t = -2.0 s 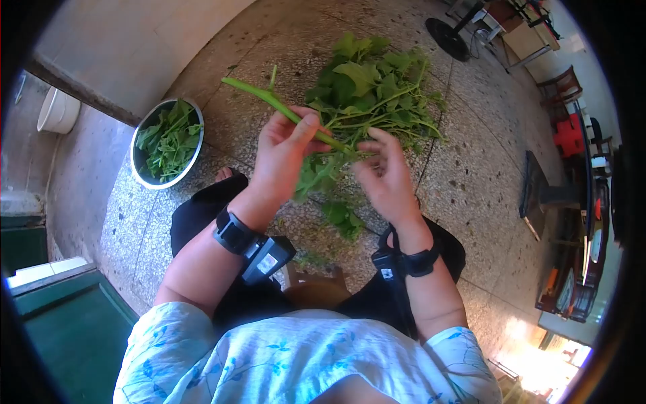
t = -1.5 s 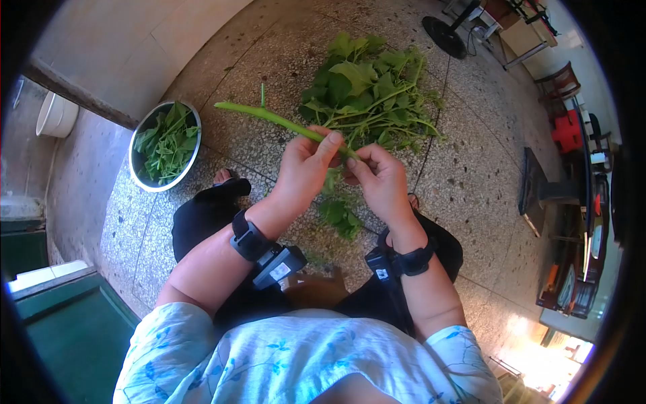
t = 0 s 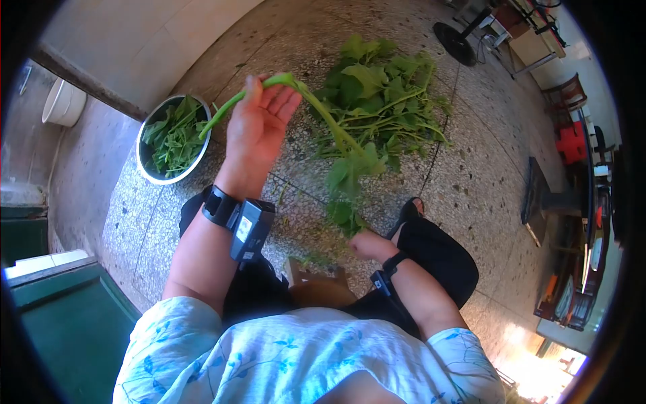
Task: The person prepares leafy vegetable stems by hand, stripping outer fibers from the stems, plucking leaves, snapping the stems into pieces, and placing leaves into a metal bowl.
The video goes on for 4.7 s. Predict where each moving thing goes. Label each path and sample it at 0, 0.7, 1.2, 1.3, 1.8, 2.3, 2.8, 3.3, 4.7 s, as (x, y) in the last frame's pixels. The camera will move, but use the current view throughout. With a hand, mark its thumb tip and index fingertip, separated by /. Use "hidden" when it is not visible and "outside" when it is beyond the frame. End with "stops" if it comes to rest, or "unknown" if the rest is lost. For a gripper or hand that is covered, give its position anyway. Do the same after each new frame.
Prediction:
leafy green vine stem: (321, 109) (248, 40) (333, 41) (349, 104) (353, 153) (340, 152) (355, 151) (371, 150) (361, 162)
left hand: (254, 78)/(272, 78) (87, 31)/(98, 16) (263, 7)/(284, 14) (340, 89)/(344, 95) (344, 119)/(347, 133) (323, 109)/(333, 119) (337, 125)/(334, 122) (351, 146)/(364, 137) (338, 114)/(338, 130)
right hand: (354, 250)/(355, 251) (383, 265)/(383, 262) (344, 208)/(348, 206) (375, 183)/(379, 171) (364, 176)/(354, 165) (347, 167)/(347, 166) (363, 155)/(349, 159) (382, 153)/(365, 163) (370, 163)/(365, 177)

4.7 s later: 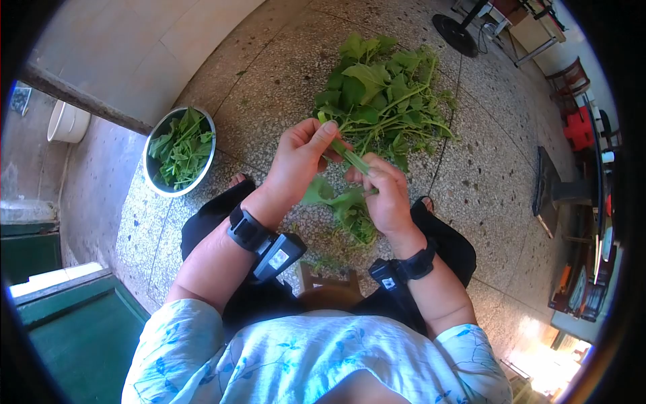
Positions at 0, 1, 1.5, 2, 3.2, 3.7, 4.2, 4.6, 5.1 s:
leafy green vine stem: (360, 172) (361, 202) (361, 206) (351, 211) (354, 213) (356, 215) (360, 205) stops
green stem piece: hidden hidden hidden (304, 98) (392, 136) (393, 126) (394, 130) (396, 132) (390, 130)
left hand: (334, 125)/(335, 140) (367, 160)/(372, 163) (365, 155)/(374, 160) (325, 117)/(336, 125) (364, 172)/(361, 185) (352, 161)/(364, 181) (354, 163)/(358, 150) (353, 172)/(363, 159) (353, 161)/(356, 158)
right hand: (370, 172)/(365, 187) (362, 166)/(354, 180) (381, 184)/(387, 202) (395, 181)/(401, 203) (371, 172)/(368, 186) (374, 186)/(370, 187) (374, 157)/(370, 159) (375, 164)/(379, 172) (394, 159)/(398, 170)

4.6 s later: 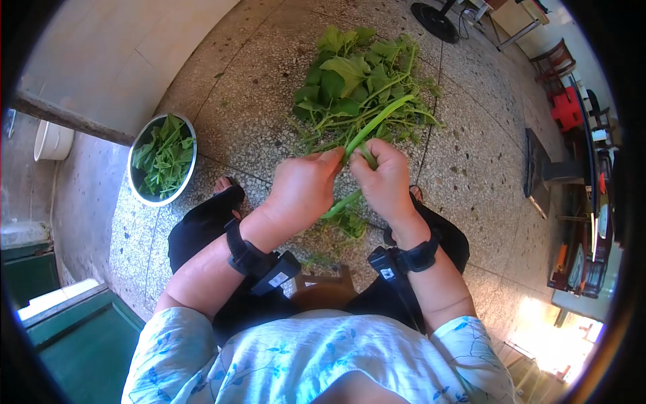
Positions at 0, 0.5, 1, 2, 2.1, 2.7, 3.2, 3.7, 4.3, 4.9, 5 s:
leafy green vine stem: (345, 202) (343, 202) (353, 204) (360, 200) (360, 201) (352, 207) (359, 205) (352, 206) stops
green stem piece: (373, 123) (367, 121) (372, 107) (381, 121) (379, 122) (371, 130) (356, 125) (337, 156) (329, 138) (339, 157) (341, 161)
left hand: (331, 168)/(340, 153) (330, 156)/(335, 153) (346, 156)/(344, 149) (349, 171)/(349, 161) (354, 172)/(349, 166) (346, 158)/(351, 156) (326, 148)/(328, 135) (327, 162)/(329, 154) (325, 128)/(340, 129) (339, 157)/(344, 152) (338, 158)/(342, 157)
right hand: (354, 157)/(358, 166) (373, 151)/(378, 162) (362, 152)/(360, 151) (365, 160)/(370, 166) (366, 161)/(369, 167) (371, 164)/(376, 169) (378, 157)/(376, 155) (354, 169)/(350, 162) (347, 160)/(349, 161) stops

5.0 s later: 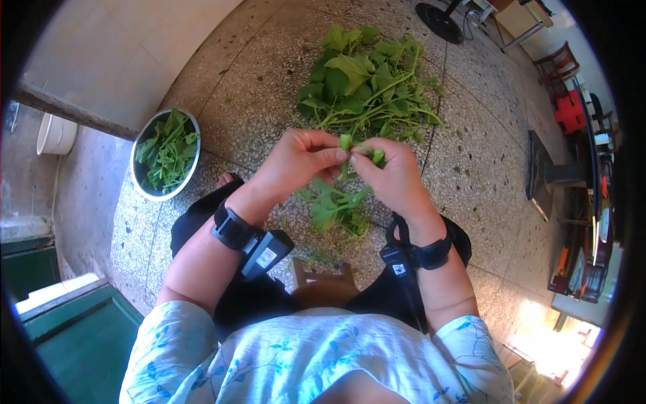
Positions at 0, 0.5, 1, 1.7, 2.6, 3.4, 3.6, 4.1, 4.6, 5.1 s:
leafy green vine stem: (351, 200) (353, 203) (353, 203) (351, 202) (342, 203) (321, 212) (324, 218) (351, 201) (349, 205) (355, 201)
green stem piece: (345, 156) (349, 162) (347, 159) (316, 125) (320, 158) hidden hidden hidden hidden hidden
green stem piece: (376, 159) (384, 160) (382, 161) (364, 179) (362, 171) (329, 181) (319, 173) (350, 149) (351, 161) (357, 134)
left hand: (343, 152)/(346, 151) (348, 158)/(351, 154) (345, 160)/(350, 154) (310, 123)/(320, 119) (319, 145)/(330, 143) (172, 125)/(152, 117) (321, 180)/(319, 166) (325, 161)/(335, 147) (327, 158)/(331, 155) (347, 144)/(350, 144)
right hand: (355, 157)/(357, 157) (359, 166)/(359, 168) (357, 163)/(357, 167) (366, 157)/(367, 162) (338, 167)/(345, 164) (331, 153)/(325, 156) (337, 144)/(328, 148) (382, 136)/(368, 143) (372, 162)/(365, 167) (366, 149)/(361, 148)

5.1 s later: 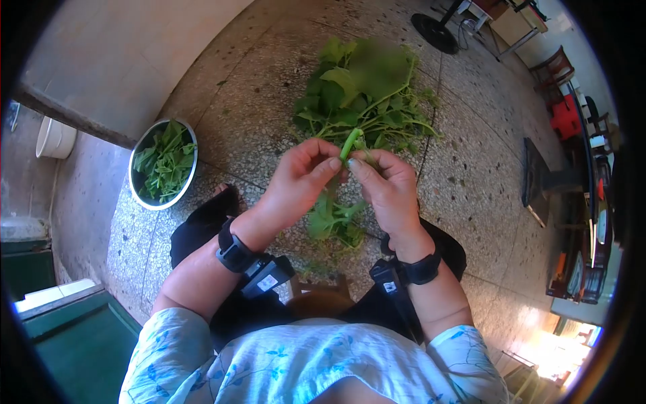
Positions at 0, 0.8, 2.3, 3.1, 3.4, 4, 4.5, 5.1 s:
green stem piece: (348, 148) (361, 168) (324, 149) (341, 168) (345, 164) (314, 163) (332, 176) (327, 175)
left hand: (338, 158)/(341, 158) (350, 180)/(350, 174) (320, 149)/(318, 147) (334, 170)/(335, 168) (333, 174)/(335, 168) (313, 148)/(313, 148) (328, 165)/(334, 162) (325, 156)/(331, 153)
right hand: (356, 163)/(352, 162) (364, 176)/(364, 178) (372, 190)/(378, 196) (352, 164)/(357, 167) (352, 170)/(359, 169) (363, 170)/(369, 175) (350, 158)/(353, 161) (367, 157)/(366, 164)

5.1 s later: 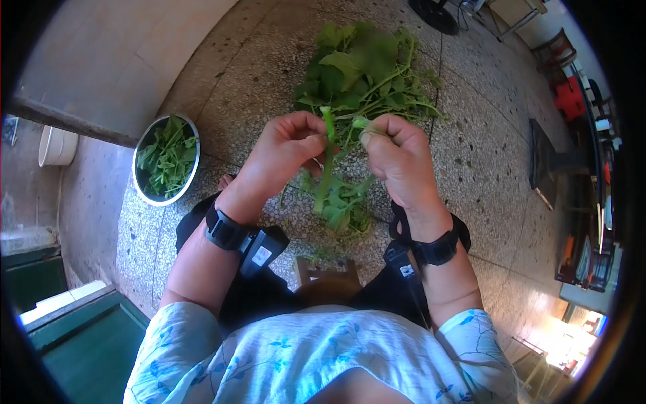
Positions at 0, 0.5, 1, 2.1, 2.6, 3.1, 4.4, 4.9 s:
leafy green vine stem: (353, 196) (352, 193) (354, 197) (353, 200) (342, 199) (332, 206) (355, 180) (370, 136)
green stem piece: (328, 158) (343, 127) (357, 130) (313, 136) (329, 133) (331, 146) hidden hidden
left hand: (324, 138)/(331, 136) (332, 142)/(333, 128) (342, 149)/(348, 135) (302, 106)/(313, 106) (328, 143)/(330, 130) (321, 160)/(326, 148) (359, 187)/(357, 165) (342, 144)/(351, 129)
right hand: (368, 137)/(368, 144) (355, 135)/(349, 137) (362, 137)/(362, 147) (355, 143)/(351, 149) (334, 153)/(337, 160) (326, 166)/(333, 165) (402, 114)/(389, 127) (425, 131)/(422, 150)

